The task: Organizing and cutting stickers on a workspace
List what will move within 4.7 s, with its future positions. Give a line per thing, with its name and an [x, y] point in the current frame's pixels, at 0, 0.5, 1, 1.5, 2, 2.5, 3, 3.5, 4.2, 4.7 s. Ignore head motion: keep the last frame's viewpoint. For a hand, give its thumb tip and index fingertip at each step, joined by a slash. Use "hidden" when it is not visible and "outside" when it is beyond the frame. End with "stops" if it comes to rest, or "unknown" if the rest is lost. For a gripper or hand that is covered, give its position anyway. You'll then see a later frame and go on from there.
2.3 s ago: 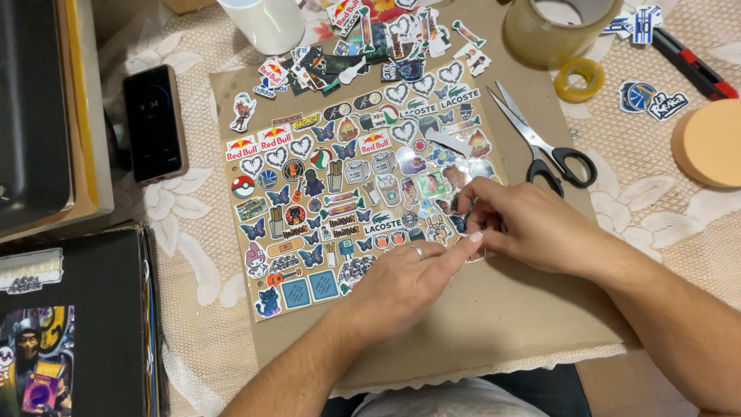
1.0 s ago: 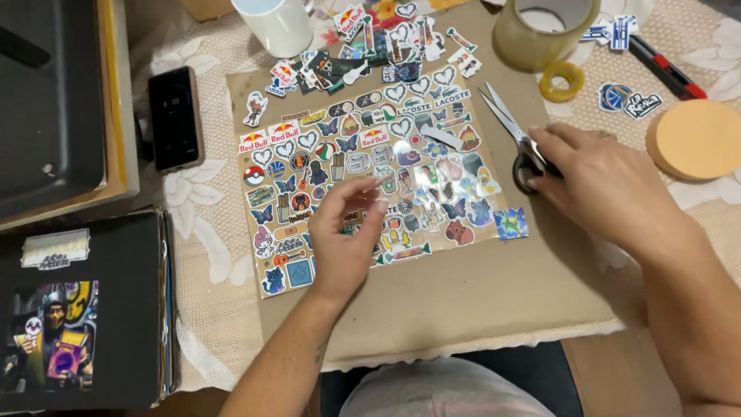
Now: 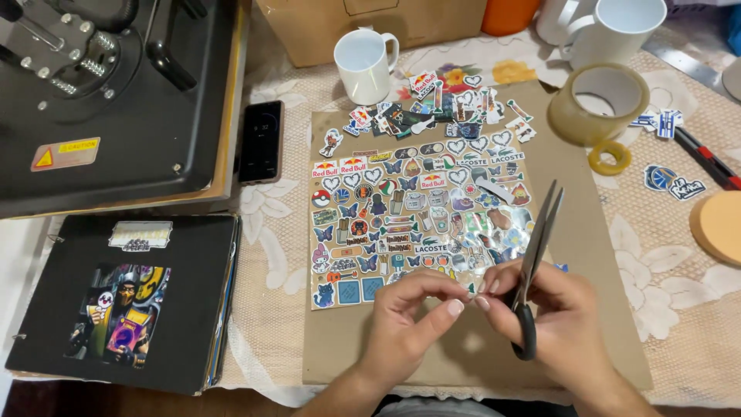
black-handled scissors: [528, 276] [502, 242] [478, 277] [486, 267] [469, 245] [526, 236] [546, 143] stops
small piece of clear tape: [469, 298] [457, 275] [471, 268] [478, 266] hidden hidden hidden hidden hidden hidden
left hand: [459, 304]/[464, 297] [447, 275]/[446, 267] [458, 266]/[463, 252] [466, 263]/[470, 258] [465, 264]/[473, 248] [442, 253]/[431, 241] [379, 248]/[356, 222] [383, 254]/[372, 237] [389, 254]/[376, 237] [389, 253]/[378, 234]
right hand: [482, 305]/[498, 296] [471, 281]/[486, 270] [456, 337]/[463, 289] [458, 320]/[479, 307] [481, 284]/[481, 276] [519, 285]/[533, 258] [570, 191]/[557, 169] [445, 121]/[462, 68] [472, 89]/[472, 71] [447, 144]/[433, 118]

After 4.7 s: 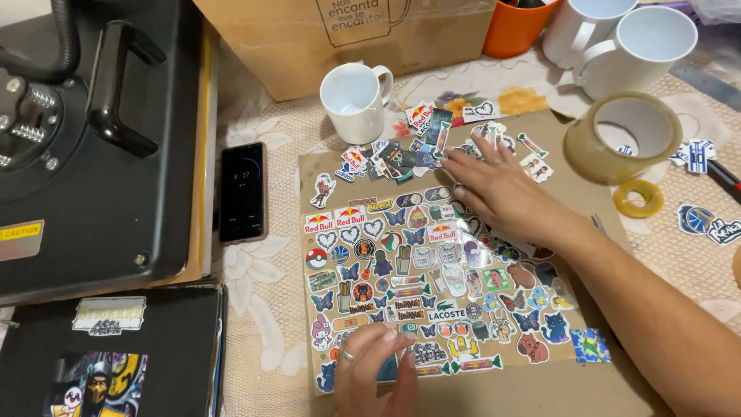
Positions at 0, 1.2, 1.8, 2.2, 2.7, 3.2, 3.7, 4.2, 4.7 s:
left hand: [408, 349]/[394, 332] [404, 350]/[390, 332] [406, 348]/[392, 332] [408, 345]/[394, 327] [407, 348]/[395, 328] [406, 347]/[395, 328] [405, 349]/[392, 329] [402, 344]/[390, 324] [297, 214]/[247, 171]
right hand: [458, 193]/[440, 161] [498, 145]/[499, 118] [493, 125]/[496, 113] [510, 120]/[501, 112] [529, 127]/[515, 106] [478, 176]/[473, 150] [492, 164]/[489, 154] [459, 174]/[456, 158] [390, 213]/[392, 182]

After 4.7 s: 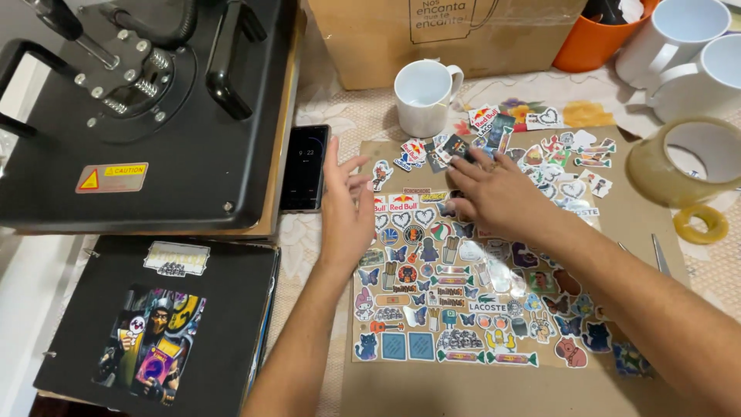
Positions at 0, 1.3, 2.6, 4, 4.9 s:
orange guitar sticker: hidden hidden [539, 154] [544, 350] outside
left hand: [365, 187]/[329, 141] [472, 210]/[451, 127] [464, 143]/[465, 73] [453, 300]/[424, 242] outside
right hand: [446, 201]/[449, 173] [501, 144]/[504, 138] [550, 141]/[547, 135] [564, 360]/[555, 345] outside

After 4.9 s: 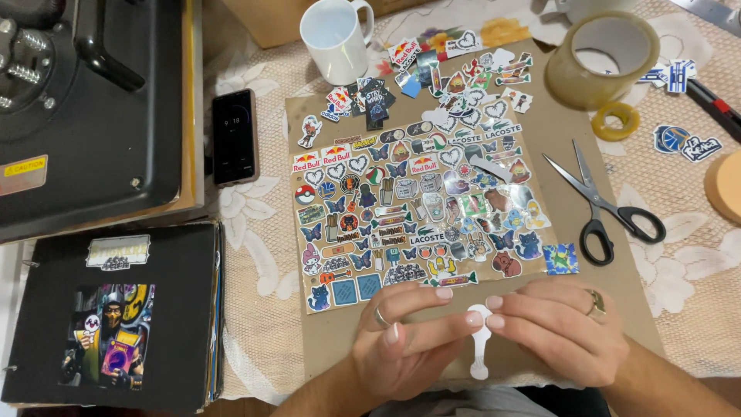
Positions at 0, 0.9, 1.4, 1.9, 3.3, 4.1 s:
orange guitar sticker: [479, 336] [514, 316] [510, 298] [517, 258] hidden [508, 260]
left hand: [466, 319]/[395, 332] [487, 323]/[395, 309] [477, 312]/[398, 231] [450, 300]/[407, 243] [498, 371]/[484, 282] [322, 255]/[253, 230]
right hand: [519, 335]/[497, 313] [518, 323]/[498, 310] [494, 306]/[493, 300] [528, 258]/[528, 236] [496, 270]/[487, 243] [566, 267]/[565, 230]

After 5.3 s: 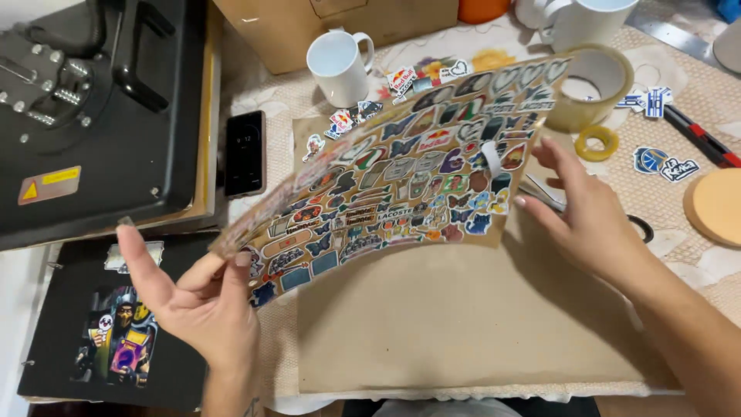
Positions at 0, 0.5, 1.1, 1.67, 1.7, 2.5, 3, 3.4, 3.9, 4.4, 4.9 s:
brown sheet covered in stickers: [399, 180] [395, 131] [367, 116] [384, 154] [356, 134] [338, 229] [351, 248] [374, 235] stops
small white square sticker: hidden hidden [495, 258] [495, 258] [495, 258] [489, 250] [494, 253] [510, 265] [492, 302] [507, 293] [496, 239]
small piece of clear tape: [126, 221] outside [60, 144] [114, 136] [119, 141] [197, 212] [175, 240] hidden hidden hidden hidden
left hand: [241, 252]/[125, 242] [179, 185]/outside [157, 208]/[126, 274] [193, 204]/[111, 145] [193, 212]/[112, 148] [237, 255]/[190, 217] [246, 279]/[168, 250] [310, 277]/[274, 271] [451, 293]/[467, 272] [507, 291]/[498, 258] [482, 264]/[484, 257]
right hand: [519, 201]/[541, 140] [564, 75]/[557, 67] [641, 71]/[629, 70] [537, 125]/[531, 110] [528, 131]/[523, 117] [499, 257]/[496, 248] [516, 248]/[510, 251] [531, 264]/[526, 266] [503, 309]/[507, 303] [530, 295]/[524, 294] [507, 268]/[512, 250]

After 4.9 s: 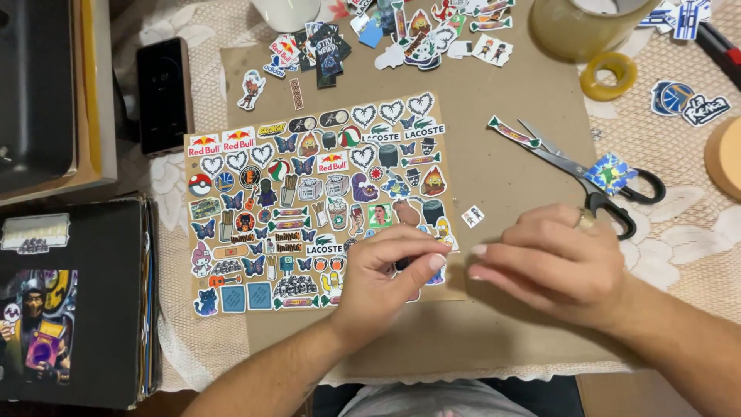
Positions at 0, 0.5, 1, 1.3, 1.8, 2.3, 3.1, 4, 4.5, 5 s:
small brown rectangular sticker: hidden hidden hidden hidden hidden [412, 24] [482, 99] stops
small white lettered sticker: [460, 49] [460, 49] [460, 49] [460, 49] hidden hidden [462, 52] [468, 119] [427, 234] [437, 240]
small piece of clear tape: hidden [461, 268] [452, 255] hidden hidden hidden hidden hidden hidden hidden
left hand: [442, 259]/[448, 249] [453, 270]/[443, 219] [440, 258]/[442, 256] [430, 252]/[437, 234] [412, 234]/[420, 219] [412, 236]/[416, 222] [410, 234]/[416, 222] [408, 233]/[410, 208] [416, 232]/[394, 187] [420, 236]/[390, 182]
right hand: [471, 271]/[480, 249] [476, 277]/[474, 266] [467, 281]/[470, 236] [490, 221]/[485, 209] [430, 41]/[449, 31] [418, 33]/[430, 29] [488, 49]/[488, 27] [496, 137]/[489, 134] [444, 263]/[438, 252] [446, 234]/[439, 212]

